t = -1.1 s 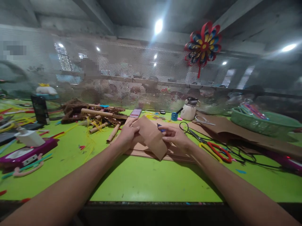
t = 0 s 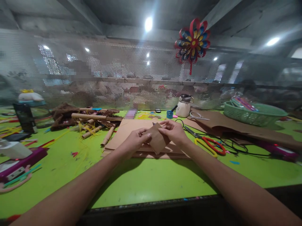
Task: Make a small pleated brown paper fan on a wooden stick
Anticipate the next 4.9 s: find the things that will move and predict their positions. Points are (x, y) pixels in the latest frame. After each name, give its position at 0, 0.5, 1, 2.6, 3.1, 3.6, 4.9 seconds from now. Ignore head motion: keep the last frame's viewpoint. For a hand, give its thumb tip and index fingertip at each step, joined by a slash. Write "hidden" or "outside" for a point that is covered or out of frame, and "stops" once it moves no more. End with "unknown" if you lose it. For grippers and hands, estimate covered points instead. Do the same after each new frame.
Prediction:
small brown paper square: (157, 139) (152, 134) (152, 144) (146, 142) (150, 138) (152, 134) (152, 145)
small brown paper square: hidden hidden hidden (156, 134) (171, 122) (170, 122) (153, 127)
left hand: (153, 137)/(155, 133) (150, 133)/(152, 131) (151, 139)/(155, 140) (150, 138)/(152, 137) unknown
right hand: (159, 130)/(160, 125) (160, 130)/(160, 133) (156, 138)/(158, 140) (162, 125)/(165, 134) (177, 117)/(175, 120) (175, 116)/(173, 119) (155, 136)/(152, 134)

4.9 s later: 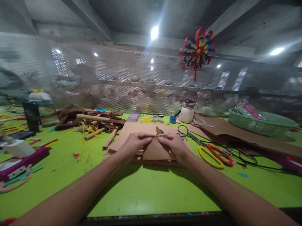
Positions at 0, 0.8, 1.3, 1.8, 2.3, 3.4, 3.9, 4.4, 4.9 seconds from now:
left hand: (154, 140)/(155, 137) (153, 143)/(153, 138) (153, 141)/(151, 142) (157, 144)/(153, 150) (157, 143)/(154, 148) (157, 143)/(154, 148) (157, 145)/(156, 150) (157, 145)/(154, 149) (158, 144)/(156, 148)
right hand: (159, 141)/(156, 138) (159, 142)/(157, 141) (159, 144)/(156, 144) (158, 145)/(156, 144) (159, 145)/(158, 145) (160, 141)/(159, 145) stops

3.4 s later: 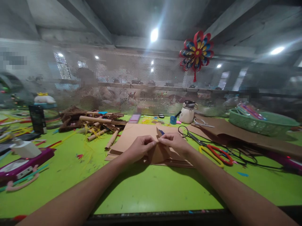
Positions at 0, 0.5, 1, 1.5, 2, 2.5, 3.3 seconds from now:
right hand: (160, 141)/(160, 145) (160, 144)/(160, 145) (160, 141)/(162, 144) (158, 141)/(160, 143) (161, 137)/(164, 142) (163, 136)/(165, 140) (160, 139)/(160, 145)

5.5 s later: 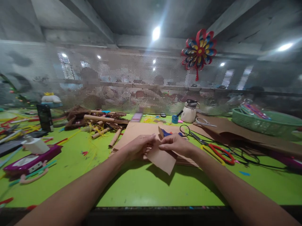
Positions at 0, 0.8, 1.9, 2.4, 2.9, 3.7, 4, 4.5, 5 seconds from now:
small brown paper square: (162, 157) (159, 154) (159, 148) (159, 150) (158, 152) (158, 153) (158, 152) (159, 152) (161, 152)
left hand: (157, 141)/(160, 146) (158, 144)/(159, 143) (156, 141)/(158, 138) (155, 143)/(157, 139) unknown
right hand: (161, 148)/(162, 151) (160, 145)/(161, 146) (164, 140)/(162, 137) (163, 141)/(162, 139) (161, 144)/(160, 142) (160, 143)/(161, 145) (160, 143)/(161, 143) (161, 144)/(161, 144) (163, 143)/(162, 145)

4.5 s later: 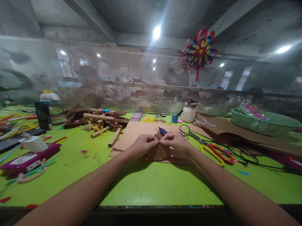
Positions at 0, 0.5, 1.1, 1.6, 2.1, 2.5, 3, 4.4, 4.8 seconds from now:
small brown paper square: (159, 151) (161, 152) (161, 149) (161, 151) (164, 149) (167, 149) (158, 146) (159, 146) (159, 149)
left hand: (159, 142)/(157, 147) (159, 142)/(158, 148) (157, 142)/(153, 148) (159, 143)/(157, 150) (158, 143)/(158, 151) (159, 145)/(161, 149) (156, 138)/(159, 141) (154, 139)/(158, 138) (159, 141)/(157, 148)
right hand: (161, 143)/(162, 143) (163, 142)/(162, 144) (165, 138)/(165, 141) (163, 140)/(164, 142) (168, 136)/(164, 136) (168, 145)/(162, 141) (164, 140)/(164, 142) (165, 140)/(164, 136) (163, 142)/(163, 141)

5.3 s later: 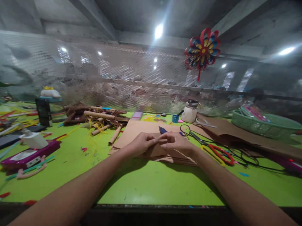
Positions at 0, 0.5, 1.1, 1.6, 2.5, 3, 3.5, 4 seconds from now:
small brown paper square: (159, 150) (160, 147) (160, 145) (160, 148) (161, 144) (161, 145) (161, 147) (162, 150)
left hand: (159, 141)/(155, 148) (158, 141)/(159, 144) (160, 140)/(162, 144) (158, 142)/(158, 148) (158, 141)/(156, 148) (156, 141)/(157, 146) (160, 141)/(153, 148) (158, 144)/(154, 149)
right hand: (163, 146)/(159, 141) (162, 141)/(162, 142) (163, 141)/(163, 141) (163, 142)/(163, 143) (166, 138)/(165, 139) (163, 139)/(161, 140) (162, 140)/(163, 143) (166, 141)/(166, 144)

